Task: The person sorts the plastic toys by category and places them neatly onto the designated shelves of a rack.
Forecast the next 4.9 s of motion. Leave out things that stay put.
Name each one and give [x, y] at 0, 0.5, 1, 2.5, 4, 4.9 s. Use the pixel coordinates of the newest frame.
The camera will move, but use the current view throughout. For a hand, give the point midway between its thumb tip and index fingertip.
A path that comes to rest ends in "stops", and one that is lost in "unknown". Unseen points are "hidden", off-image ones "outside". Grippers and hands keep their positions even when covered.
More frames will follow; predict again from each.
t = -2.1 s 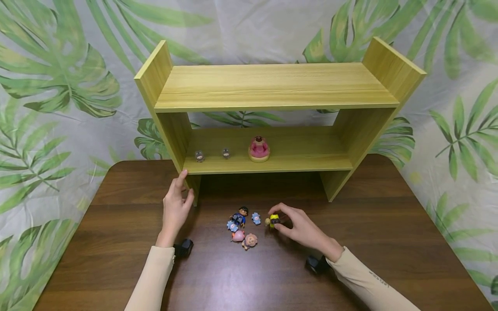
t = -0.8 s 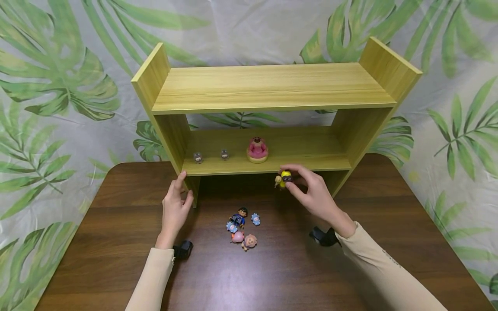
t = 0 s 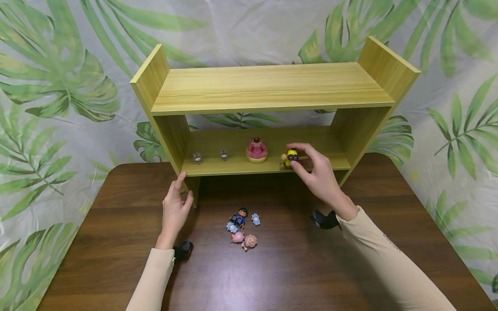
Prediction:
right hand: [291, 155] [291, 150] [291, 147] [299, 148] [272, 205] [256, 225]

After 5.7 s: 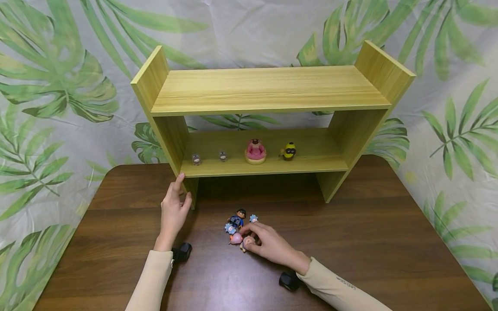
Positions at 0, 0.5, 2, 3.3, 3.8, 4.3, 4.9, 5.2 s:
peach round-headed figurine: [248, 243] [249, 243] [279, 204] [303, 176] [312, 164] [318, 156] stops
right hand: [246, 238] [248, 240] [278, 201] [305, 174] [315, 163] [320, 153] stops

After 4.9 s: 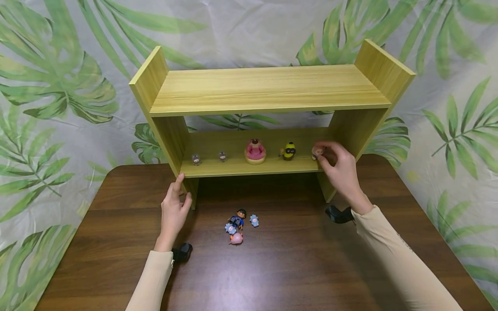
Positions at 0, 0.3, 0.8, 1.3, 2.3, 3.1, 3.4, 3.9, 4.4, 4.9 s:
right hand: [320, 150] [320, 150] [324, 152] [325, 157] [292, 191] [265, 215] [260, 218] [257, 218] [257, 221] [258, 223]

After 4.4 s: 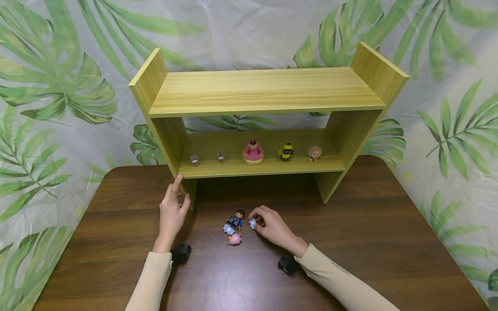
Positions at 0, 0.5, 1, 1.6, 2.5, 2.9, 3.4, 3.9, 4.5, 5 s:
small light blue figurine: [253, 224] [254, 225] [256, 218] [259, 204] [259, 181] [258, 171] [254, 158] [247, 146] [237, 129] [220, 109]
right hand: [255, 222] [256, 224] [257, 217] [258, 203] [260, 180] [259, 170] [256, 158] [249, 145] [238, 128] [221, 110]

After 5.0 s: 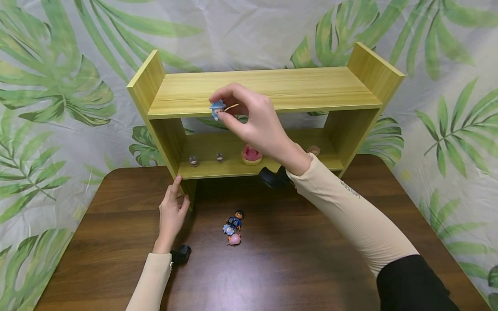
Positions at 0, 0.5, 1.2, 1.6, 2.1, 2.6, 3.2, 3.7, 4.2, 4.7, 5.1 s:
small light blue figurine: [218, 110] [205, 101] [190, 91] stops
right hand: [218, 110] [205, 100] [190, 90] [188, 92] [193, 91] [205, 89] [219, 100] [230, 123] [236, 152] [240, 181] [243, 198]

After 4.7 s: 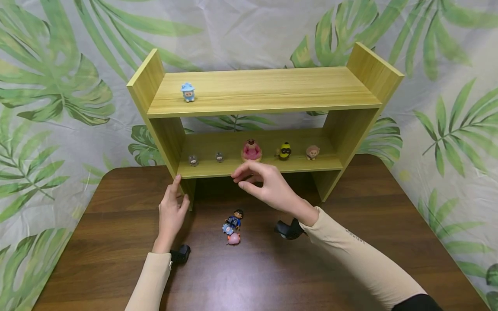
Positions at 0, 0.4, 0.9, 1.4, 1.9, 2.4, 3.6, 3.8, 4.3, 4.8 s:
blue-shirted toy man: [235, 219] [235, 219] [235, 219] [234, 221] [235, 218] [235, 218] [237, 219] [236, 217] [234, 207] [238, 190]
right hand: [240, 180] [242, 197] [243, 211] [241, 216] [238, 215] [236, 216] [239, 216] [237, 216] [237, 206] [242, 190]

